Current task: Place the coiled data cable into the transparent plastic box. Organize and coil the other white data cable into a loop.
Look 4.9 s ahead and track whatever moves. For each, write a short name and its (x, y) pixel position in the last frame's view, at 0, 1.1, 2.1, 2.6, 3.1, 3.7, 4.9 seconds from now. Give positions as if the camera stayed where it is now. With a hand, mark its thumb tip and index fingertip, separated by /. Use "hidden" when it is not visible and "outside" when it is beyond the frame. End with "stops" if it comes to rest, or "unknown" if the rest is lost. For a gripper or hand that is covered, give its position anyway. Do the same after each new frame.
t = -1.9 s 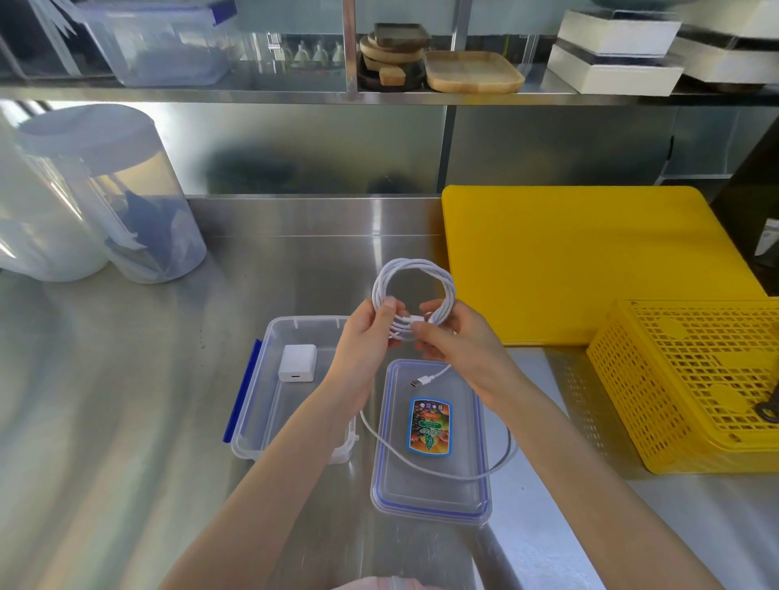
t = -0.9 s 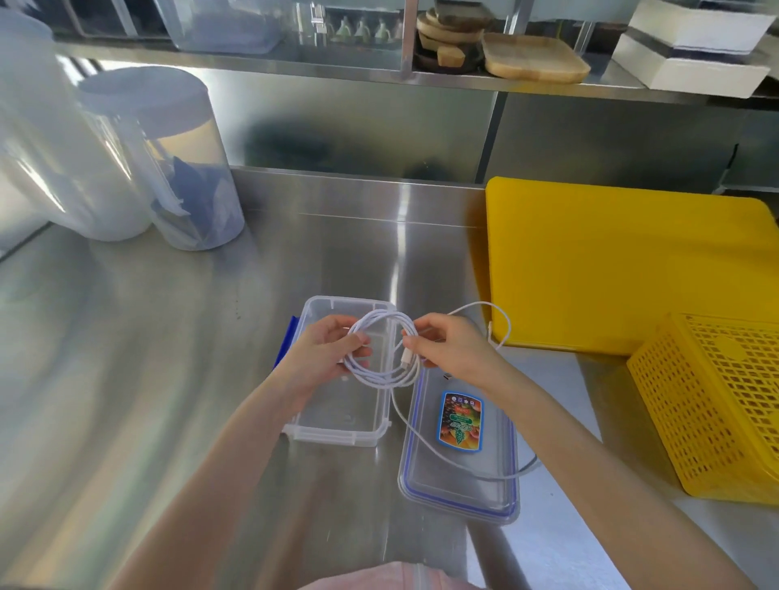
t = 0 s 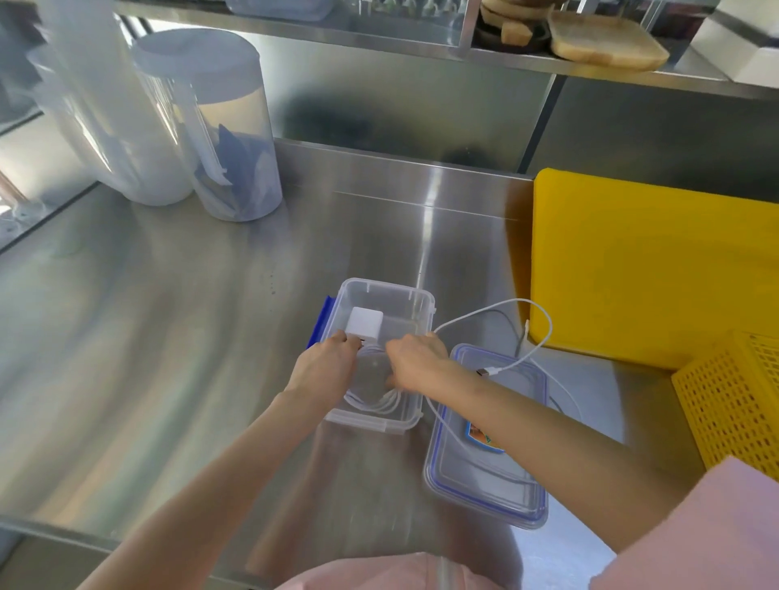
white data cable: (371, 389) (382, 396) (411, 390) stops
white data cable: (493, 369) (493, 369) (505, 361) (507, 366) (540, 352) (530, 359) (509, 326)
left hand: (343, 355)/(354, 341) (372, 365)/(371, 357) (499, 370)/(504, 353) (504, 357)/(507, 356) (562, 345)/(590, 356) (466, 166)/(511, 167) (509, 306)/(517, 334)
right hand: (396, 367)/(395, 353) (393, 362)/(382, 352) (532, 369)/(510, 341) (523, 364)/(517, 355) (544, 300)/(531, 282) (526, 305)/(509, 325) (530, 323)/(519, 318)

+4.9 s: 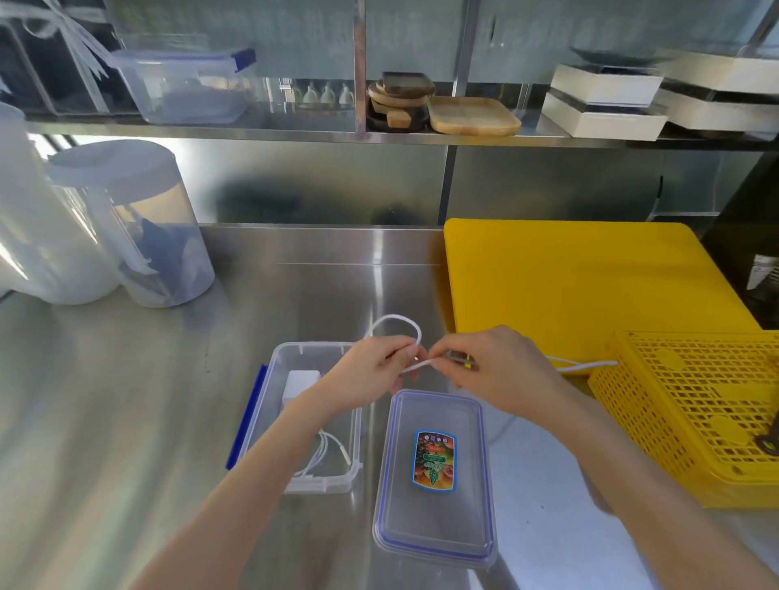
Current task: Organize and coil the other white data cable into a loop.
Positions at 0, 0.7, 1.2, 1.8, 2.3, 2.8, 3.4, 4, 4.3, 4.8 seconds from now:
white data cable: (416, 362) (393, 296) (387, 319) (421, 372) (432, 376) (425, 369) (421, 360) (376, 304) (376, 307) (419, 335)
left hand: (412, 345)/(423, 369) (332, 265)/(337, 287) (334, 272)/(355, 268) (427, 360)/(426, 380) (423, 321)/(417, 347) (400, 318)/(397, 344) (395, 312)/(395, 346) (323, 263)/(332, 293) (327, 268)/(336, 297) (361, 296)/(367, 324)
right hand: (427, 356)/(422, 354) (498, 314)/(497, 349) (437, 372)/(418, 357) (426, 378)/(424, 363) (434, 334)/(415, 344) (434, 362)/(425, 359) (433, 348)/(420, 349) (468, 393)/(479, 421) (466, 390)/(482, 431) (475, 341)/(469, 337)

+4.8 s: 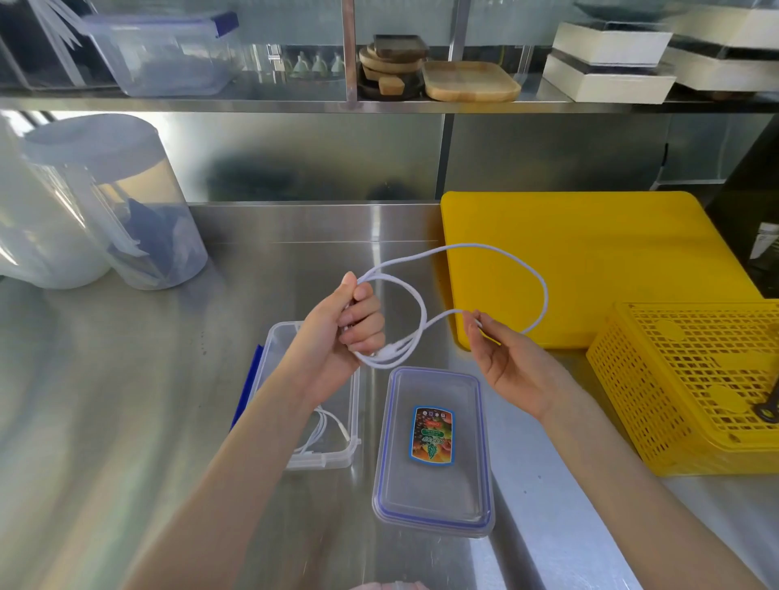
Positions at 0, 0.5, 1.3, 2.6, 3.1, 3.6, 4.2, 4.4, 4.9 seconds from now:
white data cable: (414, 310) (421, 316) (388, 296) (339, 285) (404, 303) (411, 321) (400, 349) (391, 324) (375, 294)
left hand: (353, 271)/(359, 300) (376, 276)/(380, 311) (335, 259)/(350, 286) (301, 264)/(303, 273) (371, 278)/(391, 285) (377, 290)/(408, 301) (422, 298)/(413, 328) (390, 271)/(385, 300) (340, 239)/(344, 266)
right hand: (472, 316)/(466, 312) (444, 318)/(426, 325) (413, 354)/(388, 342) (430, 402)/(420, 380) (430, 294)/(416, 296) (434, 300)/(421, 307) (413, 319)/(405, 322) (429, 312)/(424, 324) (454, 325)/(453, 337)

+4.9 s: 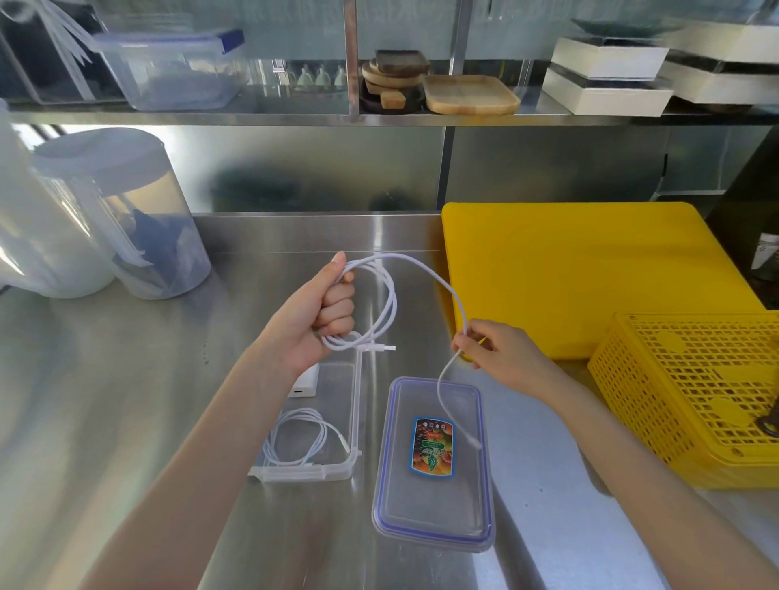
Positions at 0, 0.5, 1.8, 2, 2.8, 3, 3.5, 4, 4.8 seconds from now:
white data cable: (375, 305) (406, 330) (422, 342) (415, 338) (400, 327) (410, 334) (352, 291) (396, 304) (412, 380)
left hand: (341, 252)/(345, 279) (379, 284)/(382, 312) (398, 295)/(402, 327) (390, 289)/(393, 321) (367, 295)/(374, 319) (391, 298)/(402, 329) (297, 254)/(310, 282) (354, 278)/(371, 300) (420, 343)/(428, 349)
right hand: (454, 336)/(453, 349) (481, 281)/(472, 285) (462, 278)/(452, 278) (443, 289)/(436, 289) (414, 338)/(398, 334) (429, 330)/(414, 327) (486, 294)/(468, 308) (422, 306)/(406, 324) (416, 347)/(416, 363)

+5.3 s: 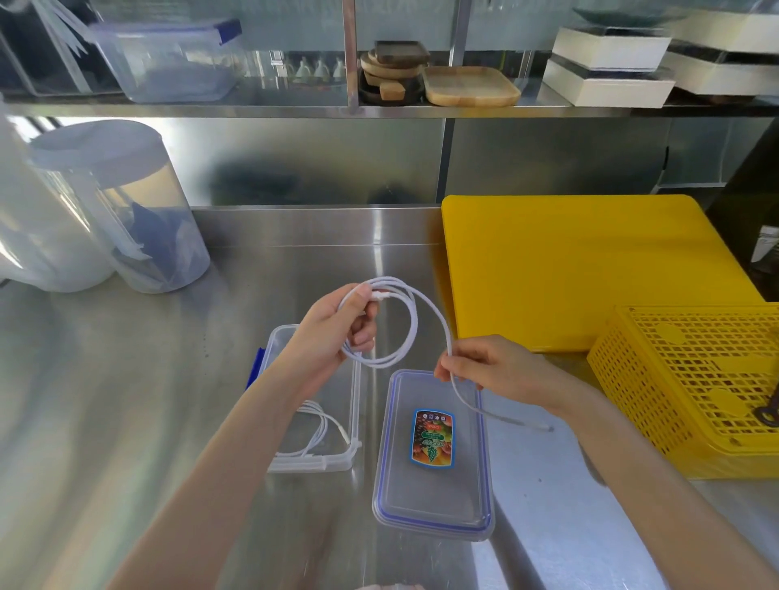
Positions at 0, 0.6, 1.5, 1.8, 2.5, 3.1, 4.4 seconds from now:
white data cable: (386, 324) (429, 339) (413, 320) (415, 320) (357, 307) (407, 339) (411, 318)
left hand: (369, 287)/(381, 309) (411, 299)/(422, 323) (385, 289)/(397, 293) (389, 287)/(400, 293) (315, 272)/(327, 275) (398, 330)/(389, 333) (382, 294)/(395, 300)
right hand: (436, 355)/(432, 374) (473, 301)/(466, 307) (413, 347)/(409, 334) (403, 350)/(416, 342) (472, 306)/(446, 311) (485, 266)/(461, 279) (457, 286)/(432, 305)

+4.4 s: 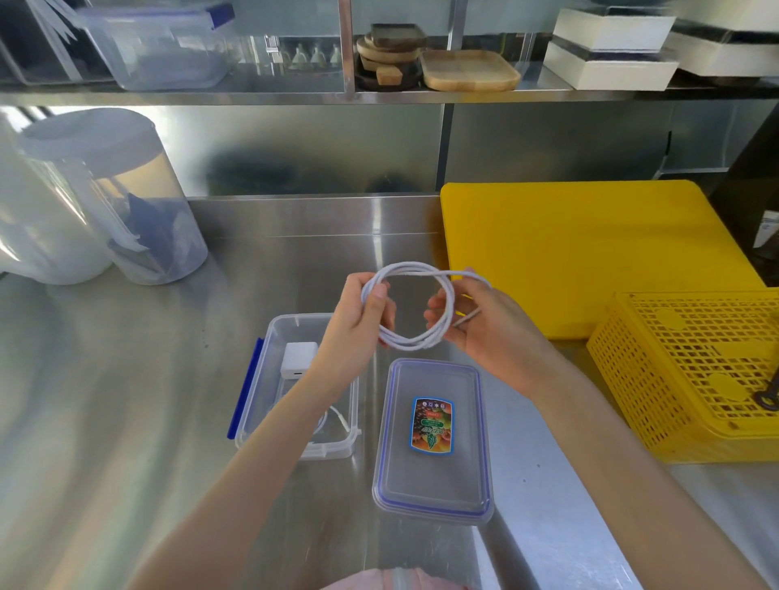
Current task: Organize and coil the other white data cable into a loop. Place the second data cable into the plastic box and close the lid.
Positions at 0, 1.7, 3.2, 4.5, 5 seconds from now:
white data cable: (409, 305) (403, 307) (364, 339) (300, 412) (307, 413)
left hand: (380, 282)/(393, 287) (373, 294)/(382, 300) (332, 305)/(349, 327) (264, 404)/(275, 387) (283, 396)/(289, 392)
right hand: (455, 273)/(430, 291) (418, 335)/(412, 330) (399, 330)/(377, 338) (327, 388)/(325, 386) (320, 395)/(310, 384)

